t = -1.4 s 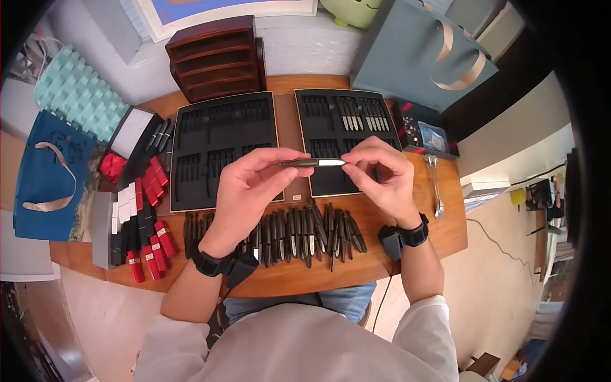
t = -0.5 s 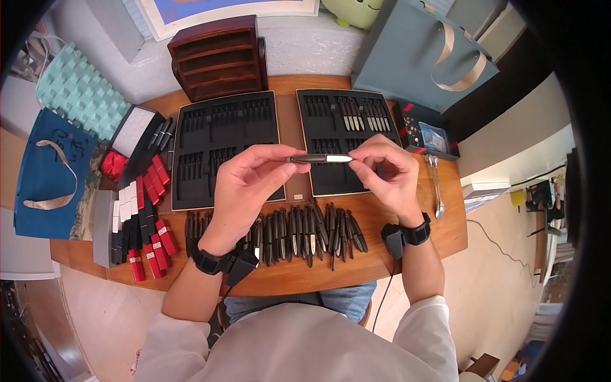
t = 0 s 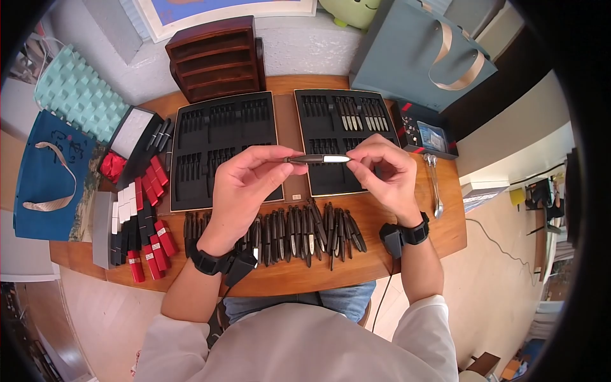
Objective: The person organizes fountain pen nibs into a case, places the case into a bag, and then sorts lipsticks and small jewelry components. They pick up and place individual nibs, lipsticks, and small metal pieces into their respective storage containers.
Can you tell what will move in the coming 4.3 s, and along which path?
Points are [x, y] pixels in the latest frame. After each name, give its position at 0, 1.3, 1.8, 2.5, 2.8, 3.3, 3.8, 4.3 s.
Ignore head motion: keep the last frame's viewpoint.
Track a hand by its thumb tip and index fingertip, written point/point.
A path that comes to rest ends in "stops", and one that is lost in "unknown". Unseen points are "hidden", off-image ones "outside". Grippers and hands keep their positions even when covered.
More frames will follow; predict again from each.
dark fountain pen with white label: [317, 159] [356, 117] [344, 118] [339, 112] stops
left hand: [287, 168]/[292, 152] [288, 165]/[291, 154] [293, 175]/[295, 165] [299, 180]/[301, 171] [300, 181]/[301, 172] [299, 180]/[301, 170] [295, 179]/[298, 171] [296, 176]/[299, 170]

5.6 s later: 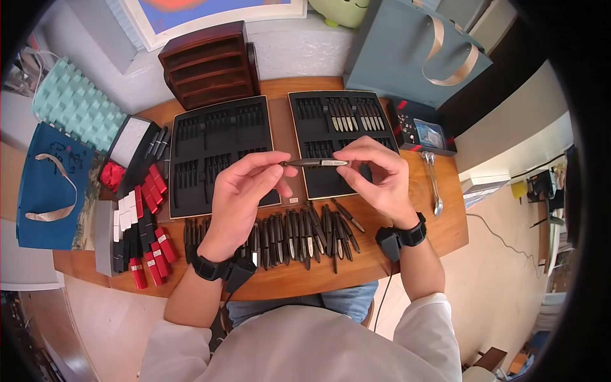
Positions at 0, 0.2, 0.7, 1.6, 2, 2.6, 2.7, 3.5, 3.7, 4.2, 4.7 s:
dark fountain pen with white label: [315, 163] [316, 163] [315, 163] [315, 164] [351, 139] [324, 121] stops
dark fountain pen with white label: [349, 217] [349, 217] [349, 217] [349, 217] [349, 217] [349, 217] [349, 217] [349, 217] [341, 210] [311, 177] [317, 171]
left hand: [277, 170]/[286, 155] [277, 172]/[287, 156] [277, 173]/[287, 156] [274, 167]/[283, 160] [282, 170]/[285, 161] [286, 175]/[292, 169] [287, 176]/[292, 169] [288, 176]/[293, 170] [289, 177]/[294, 170] [292, 180]/[297, 171] [284, 179]/[293, 165]
right hand: [342, 172]/[336, 158] [344, 171]/[337, 156] [343, 169]/[336, 153] [340, 171]/[332, 158] [341, 143]/[338, 134] [325, 123]/[326, 121] [325, 124]/[325, 121] [359, 206]/[358, 201] [357, 220]/[362, 215] [319, 189]/[315, 172] [332, 181]/[325, 164]

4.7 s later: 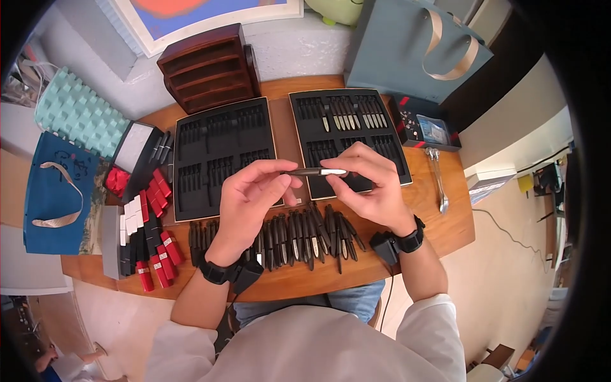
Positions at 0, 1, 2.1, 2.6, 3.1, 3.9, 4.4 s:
dark fountain pen with white label: [317, 172] [319, 169] [321, 112] [316, 116] stops
dark fountain pen with white label: [354, 233] [354, 233] [354, 233] [354, 233] [354, 233] [349, 231] [334, 196]
left hand: [285, 181]/[293, 166] [279, 171]/[290, 165] [280, 168]/[287, 177] [284, 170]/[290, 178] [282, 169]/[288, 179] [288, 173]/[291, 175] [297, 180]/[299, 174]
right hand: [333, 181]/[326, 164] [336, 177]/[327, 159] [322, 114]/[323, 110] [324, 123]/[322, 114] [324, 124]/[322, 112] [351, 230]/[361, 221] [340, 202]/[341, 192]

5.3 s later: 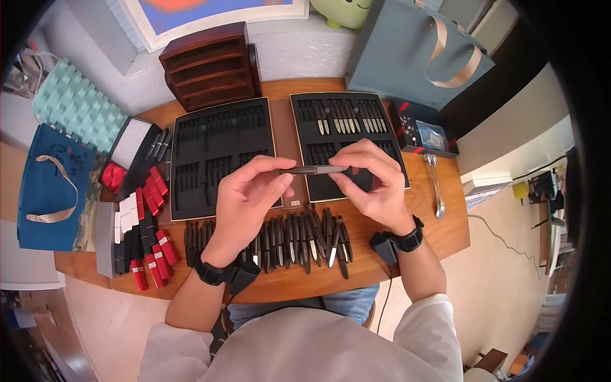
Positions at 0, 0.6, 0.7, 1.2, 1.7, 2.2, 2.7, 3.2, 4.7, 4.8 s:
dark fountain pen with white label: [313, 170] [315, 170] [315, 169] [314, 174] [313, 175] [333, 164] [319, 122] [310, 117] [314, 121] [314, 121]
left hand: [287, 180]/[292, 164] [280, 174]/[292, 168] [277, 173]/[293, 167] unknown
right hand: [335, 176]/[333, 162] [338, 176]/[331, 163] [338, 175]/[330, 161] [335, 182]/[329, 163] [334, 183]/[328, 165] [328, 161]/[322, 149] [316, 121]/[317, 113] [327, 122]/[314, 113] [337, 222]/[345, 216] [338, 219]/[344, 213]

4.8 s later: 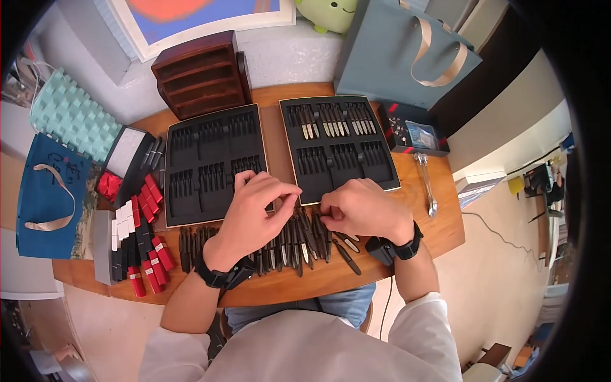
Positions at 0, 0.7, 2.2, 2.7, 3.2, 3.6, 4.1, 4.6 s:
dark fountain pen with white label: [327, 240] [294, 186] [308, 172] [303, 172] [317, 175] [317, 123] [295, 128] [293, 121]
left hand: [292, 199]/[297, 194] [291, 188]/[294, 170] [272, 180]/[278, 165] [272, 179]/[279, 165] [273, 176]/[282, 167] [289, 178]/[289, 166] [289, 156]/[289, 138] [293, 154]/[297, 141]
right hand: [329, 220]/[334, 215] [312, 197]/[305, 174] [331, 179]/[326, 164] [334, 176]/[325, 162] [330, 182]/[320, 167] [315, 124]/[314, 118] [303, 127]/[300, 125] [309, 127]/[295, 115]

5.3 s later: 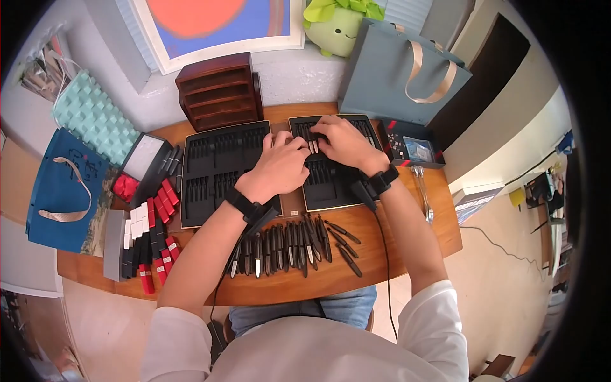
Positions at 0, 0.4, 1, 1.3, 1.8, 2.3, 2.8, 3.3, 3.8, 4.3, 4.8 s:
dark fountain pen with white label: [343, 232] [343, 232] [343, 232] [337, 223] [306, 188] [311, 182] [311, 180] [313, 179] [321, 134] [305, 140] [301, 142]
left hand: [299, 168]/[304, 156] [300, 168]/[304, 155] [310, 186]/[315, 175] [307, 207]/[315, 199] [297, 191]/[302, 181] [288, 187]/[293, 175] [286, 187]/[291, 173] [282, 184]/[289, 178] [287, 187]/[289, 183] [293, 183]/[291, 170] [301, 166]/[301, 154]
right hand: [323, 141]/[313, 130] [319, 145]/[315, 136] [356, 210]/[359, 205] [348, 230]/[355, 224] [324, 200]/[316, 186] [330, 191]/[324, 178] [332, 189]/[327, 176] [335, 184]/[328, 176] [318, 136]/[316, 131] [304, 146]/[302, 140] [309, 144]/[303, 137]

